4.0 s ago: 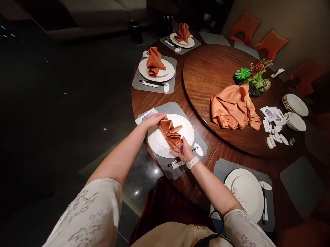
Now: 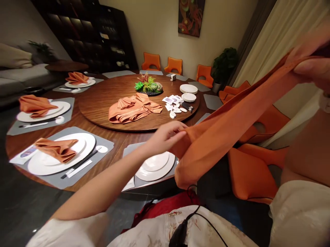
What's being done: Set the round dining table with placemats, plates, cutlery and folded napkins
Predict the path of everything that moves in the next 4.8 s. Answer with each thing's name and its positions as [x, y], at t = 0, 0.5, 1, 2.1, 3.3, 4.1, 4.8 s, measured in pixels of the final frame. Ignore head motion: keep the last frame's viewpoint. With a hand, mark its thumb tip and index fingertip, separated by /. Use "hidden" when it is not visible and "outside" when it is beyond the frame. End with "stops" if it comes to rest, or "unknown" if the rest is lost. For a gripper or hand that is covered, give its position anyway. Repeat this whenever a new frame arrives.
orange cloth napkin: [232, 123] [186, 113] [179, 162] [164, 113] [141, 105] [147, 108] [148, 112]
left hand: [185, 133]/[182, 136] [219, 57]/[198, 68] [169, 150]/[157, 157] unknown

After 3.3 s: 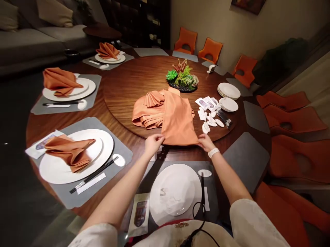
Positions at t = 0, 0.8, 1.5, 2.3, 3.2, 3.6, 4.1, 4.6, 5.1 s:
orange cloth napkin: [178, 120] [180, 119] [180, 122] [182, 133] [180, 129] [181, 135] [180, 131] [179, 131] [176, 141]
left hand: [164, 136]/[164, 137] [166, 143]/[167, 142] [171, 139]/[163, 130] [171, 152]/[170, 148] [165, 141]/[166, 133] [168, 149]/[169, 143] [168, 137]/[170, 135] [176, 144]/[173, 140] [168, 125]/[168, 119]
right hand: [192, 139]/[200, 136] [197, 143]/[195, 145] [197, 138]/[197, 134] [200, 146]/[198, 146] [197, 136]/[194, 134] [198, 143]/[196, 142] [192, 134]/[192, 136] [190, 132]/[189, 134] [192, 142]/[184, 135]

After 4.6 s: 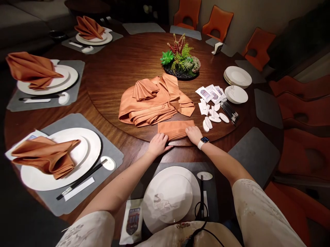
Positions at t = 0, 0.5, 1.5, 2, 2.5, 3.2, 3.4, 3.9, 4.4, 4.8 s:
orange cloth napkin: [175, 130] [170, 143] [166, 136] [168, 135] [170, 137] [176, 134] [178, 131] [177, 130] [175, 164] [175, 216]
left hand: [172, 145]/[168, 141] [161, 124]/[161, 117] [174, 137]/[179, 129] [162, 125]/[166, 126] [167, 134]/[167, 128] [174, 144]/[178, 142] [175, 134]/[172, 139] [172, 128]/[171, 130] [162, 156]/[167, 152] [169, 193]/[172, 191]
right hand: [188, 132]/[187, 133] [190, 144]/[180, 136] [172, 132]/[173, 133] [175, 131]/[177, 129] [168, 130]/[167, 126] [183, 140]/[179, 133] [183, 133]/[181, 131] [179, 140]/[176, 135] [183, 168]/[180, 165] [181, 220]/[180, 211]

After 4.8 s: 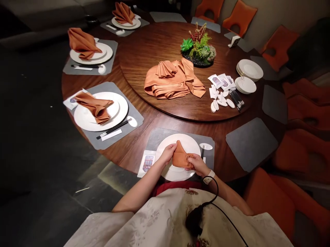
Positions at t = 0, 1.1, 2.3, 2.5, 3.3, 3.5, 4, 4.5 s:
orange cloth napkin: [181, 156] [179, 159] [211, 150] stops
round wooden turntable: [183, 69] [183, 69] hidden hidden [219, 74] stops
large white plate: [251, 69] [251, 69] [251, 69] [251, 69] [246, 79] [246, 80] [271, 105] [268, 142]
left hand: [178, 143]/[179, 146] [161, 152]/[161, 149] unknown
right hand: [185, 159]/[184, 157] [194, 157]/[190, 159] [275, 168]/[268, 171] [274, 148]/[268, 151] [256, 86]/[255, 89] [257, 89]/[255, 91] [282, 115]/[278, 112] [285, 137]/[278, 136]

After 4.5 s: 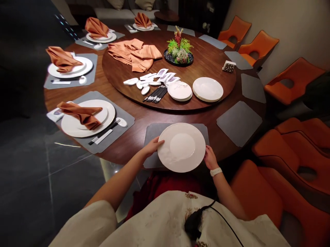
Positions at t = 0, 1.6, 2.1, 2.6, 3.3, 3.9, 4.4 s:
small white patterned plate: [180, 90] [180, 90] [180, 90] [179, 90] [184, 136] [180, 145] [178, 144]
left hand: [166, 141]/[166, 138] [143, 152]/[142, 154] [141, 150]/[139, 152] [144, 137]/[143, 138] [168, 137]/[171, 138] [169, 149]/[171, 148] [167, 149]/[166, 147]
right hand: [203, 149]/[203, 148] [209, 149]/[210, 150] [206, 140]/[209, 138] [181, 94]/[183, 95] [187, 120]/[189, 123] [193, 142]/[190, 137] [191, 140]/[189, 136]

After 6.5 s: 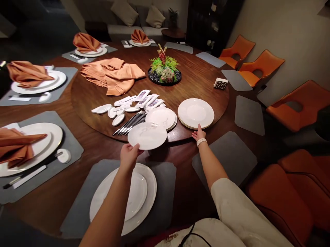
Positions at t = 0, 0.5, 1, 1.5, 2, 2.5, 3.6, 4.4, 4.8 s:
small white patterned plate: [147, 136] [168, 168] [197, 170] [222, 171] [247, 174] [249, 177] [231, 158] [236, 162] [224, 158]
large white plate: [196, 113] [203, 125] [230, 160] [229, 162] stops
left hand: [140, 143]/[136, 142] [155, 179]/[150, 177] unknown
right hand: [199, 123]/[195, 128] [213, 139]/[214, 138] [246, 173]/[245, 171] [248, 172]/[249, 176] [252, 167]/[250, 165] [254, 170]/[250, 170] [237, 167]/[238, 166] [231, 169]/[232, 168] [182, 145]/[180, 138]

